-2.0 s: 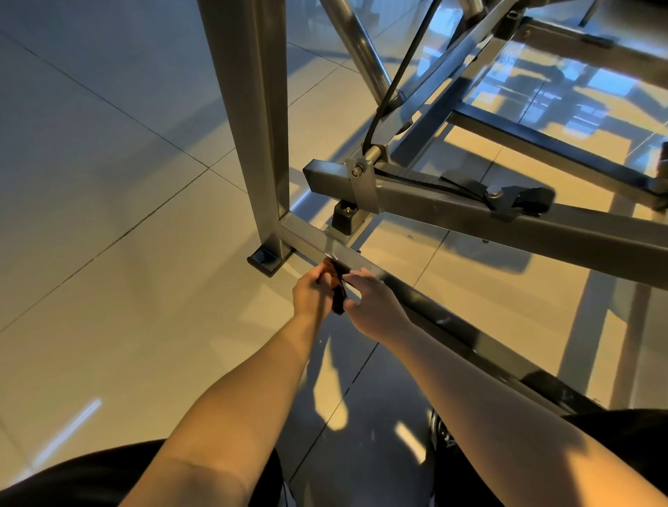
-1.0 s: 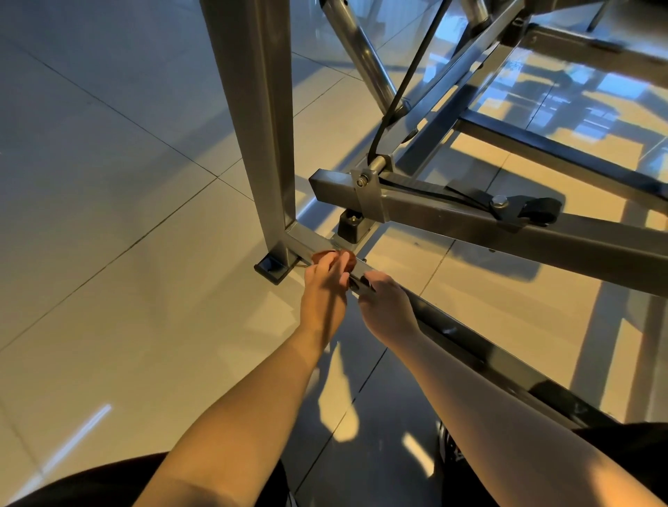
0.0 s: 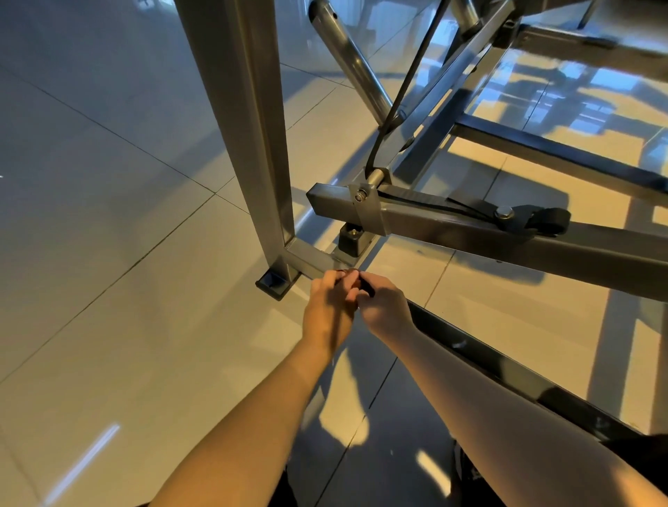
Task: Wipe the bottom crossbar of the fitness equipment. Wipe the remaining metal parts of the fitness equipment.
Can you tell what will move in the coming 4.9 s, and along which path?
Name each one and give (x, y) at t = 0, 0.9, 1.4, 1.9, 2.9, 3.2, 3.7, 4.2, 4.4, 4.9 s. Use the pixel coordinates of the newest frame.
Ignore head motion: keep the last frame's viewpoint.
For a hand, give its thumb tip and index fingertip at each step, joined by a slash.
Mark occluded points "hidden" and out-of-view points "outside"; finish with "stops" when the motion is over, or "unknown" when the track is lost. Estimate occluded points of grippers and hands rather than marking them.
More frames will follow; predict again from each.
small dark brown cloth: (353, 277) (326, 261) (321, 261) (389, 304) (418, 324) (444, 339) (466, 350) (476, 359) (412, 325) (402, 316)
left hand: (353, 292)/(353, 281) (327, 269)/(327, 254) (315, 267)/(315, 248) (397, 322)/(393, 296) (433, 343)/(429, 318) (444, 350)/(446, 328) (464, 365)/(469, 343) (474, 369)/(475, 345) (423, 337)/(418, 318) (410, 327)/(406, 306)
right hand: (360, 287)/(353, 284) (349, 296)/(347, 279) (357, 311)/(355, 287) (406, 325)/(399, 308) (484, 377)/(480, 344) (479, 389)/(484, 348) (481, 387)/(488, 352) (493, 379)/(488, 352) (472, 375)/(473, 343) (461, 370)/(465, 338)

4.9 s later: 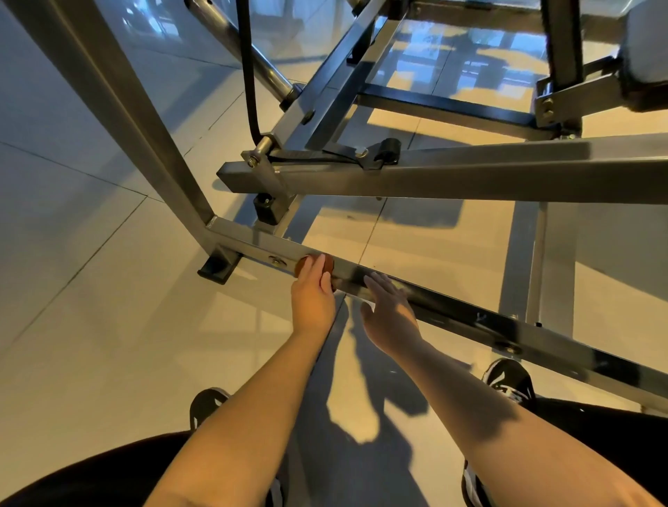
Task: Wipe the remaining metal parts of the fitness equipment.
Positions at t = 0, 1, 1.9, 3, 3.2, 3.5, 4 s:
small dark brown cloth: (315, 266) (352, 275) (390, 297) (386, 315) (376, 312) (383, 314) (387, 315)
left hand: (322, 273)/(320, 257) (362, 281)/(368, 276) (386, 312)/(387, 289) (376, 313)/(382, 300) (366, 308)/(369, 295) (372, 311)/(375, 298) (375, 311)/(379, 294)
right hand: (366, 299)/(369, 273) (396, 311)/(398, 281) (404, 321)/(407, 290) (402, 328)/(400, 296) stops

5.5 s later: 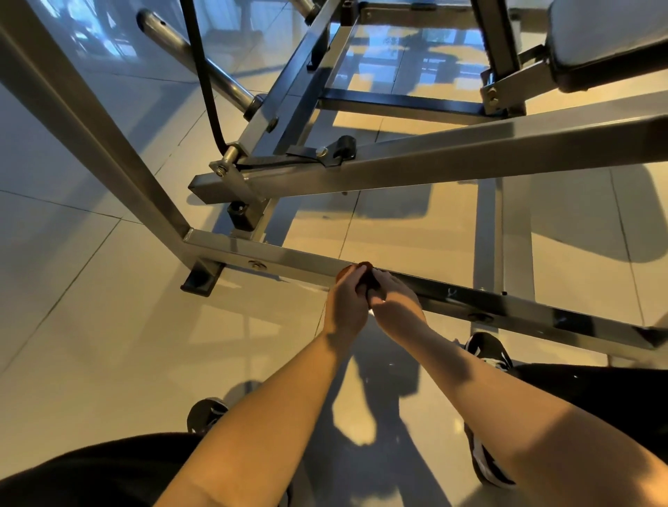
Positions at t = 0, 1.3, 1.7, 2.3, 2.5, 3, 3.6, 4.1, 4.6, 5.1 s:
small dark brown cloth: (362, 276) (468, 288) (462, 290) (477, 292) (443, 296) (444, 295) (444, 303) (385, 297) (367, 288) (389, 323)
left hand: (361, 282)/(365, 268) (412, 305)/(416, 285) (409, 308)/(412, 288) (412, 309)/(412, 289) (411, 308)/(412, 291) (412, 308)/(413, 291) (395, 311)/(396, 295) (362, 303)/(362, 281) (349, 300)/(354, 284) (377, 305)/(384, 294)
right hand: (373, 288)/(369, 270) (470, 298)/(470, 276) (462, 312)/(452, 288) (476, 303)/(473, 289) (429, 310)/(426, 291) (420, 311)/(420, 288) (439, 308)/(434, 288) (394, 297)/(380, 282) (370, 292)/(360, 278) (391, 308)/(389, 296)

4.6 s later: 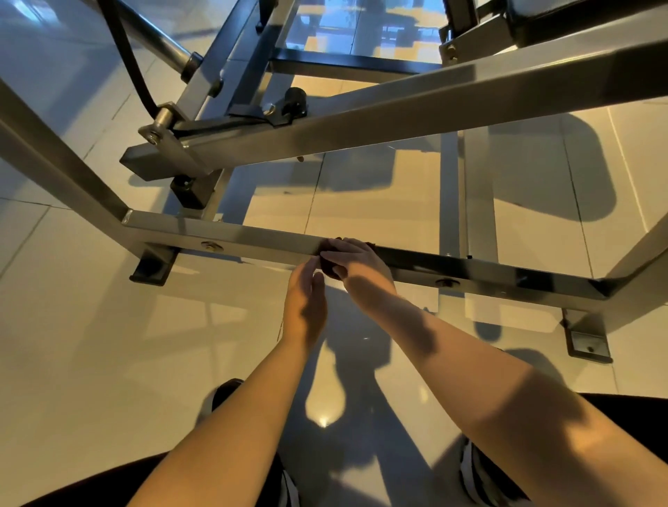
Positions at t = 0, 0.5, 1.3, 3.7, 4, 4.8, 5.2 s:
small dark brown cloth: (332, 261) (356, 295) (373, 274) (379, 287) (387, 286) (383, 286) (361, 282)
left hand: (313, 275)/(317, 258) (342, 277)/(349, 266) (376, 275)/(376, 258) (364, 286)/(370, 281) (372, 284)/(369, 280) (375, 288)/(370, 278) (352, 282)/(345, 277)
right hand: (335, 265)/(324, 251) (357, 279)/(354, 267) (401, 286)/(398, 264) (424, 298)/(416, 272) stops

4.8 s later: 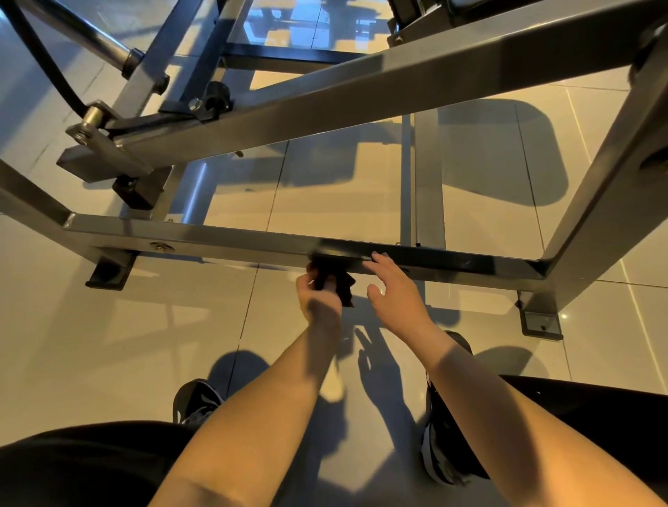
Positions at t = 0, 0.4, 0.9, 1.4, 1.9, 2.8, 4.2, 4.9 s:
small dark brown cloth: (333, 278) (312, 276) (300, 273) (329, 265) (395, 268) (483, 280) (458, 267) (461, 275)
left hand: (325, 280)/(320, 271) (302, 276)/(296, 271) (297, 279)/(284, 262) (325, 259)/(326, 246) (388, 267)/(388, 246) (425, 268)/(430, 256) stops
right hand: (372, 284)/(365, 258) (372, 284)/(365, 259) (369, 284)/(363, 259) (371, 285)/(365, 260) (405, 290)/(403, 267) (487, 283)/(496, 268) (468, 277)/(467, 257) (468, 283)/(470, 263)

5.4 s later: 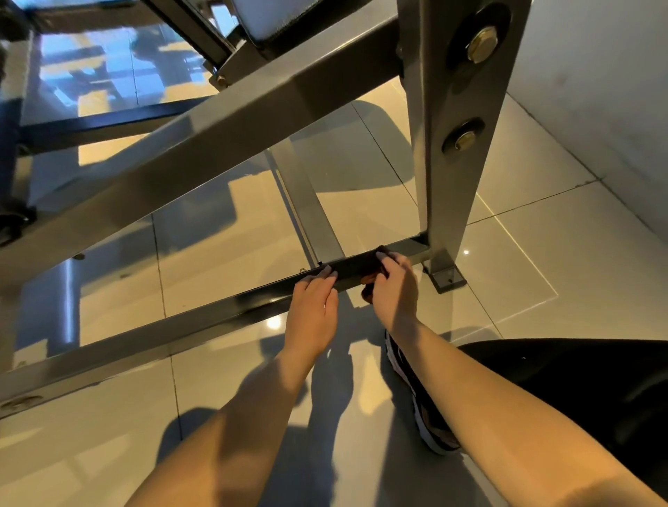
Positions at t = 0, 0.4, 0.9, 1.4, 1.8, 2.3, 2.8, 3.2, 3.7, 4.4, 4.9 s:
small dark brown cloth: (374, 278) (371, 288) (350, 294) (339, 296) (335, 294) (338, 301) (350, 298) (359, 288) (344, 292) (251, 271) (144, 299)
left hand: (331, 288)/(333, 272) (331, 295)/(332, 276) (331, 302)/(331, 282) (321, 300)/(323, 282) (319, 300)/(320, 282) (323, 303)/(324, 285) (330, 302)/(331, 283) (341, 286)/(342, 272) (328, 286)/(329, 272) (245, 272)/(242, 257) (123, 304)/(123, 296)
right hand: (387, 270)/(382, 254) (381, 285)/(383, 269) (350, 298)/(351, 283) (346, 284)/(344, 268) (338, 290)/(334, 271) (333, 314)/(326, 299) (354, 294)/(352, 281) (364, 283)/(362, 271) (356, 278)/(350, 265) (274, 257)/(253, 249) (167, 298)/(161, 298)

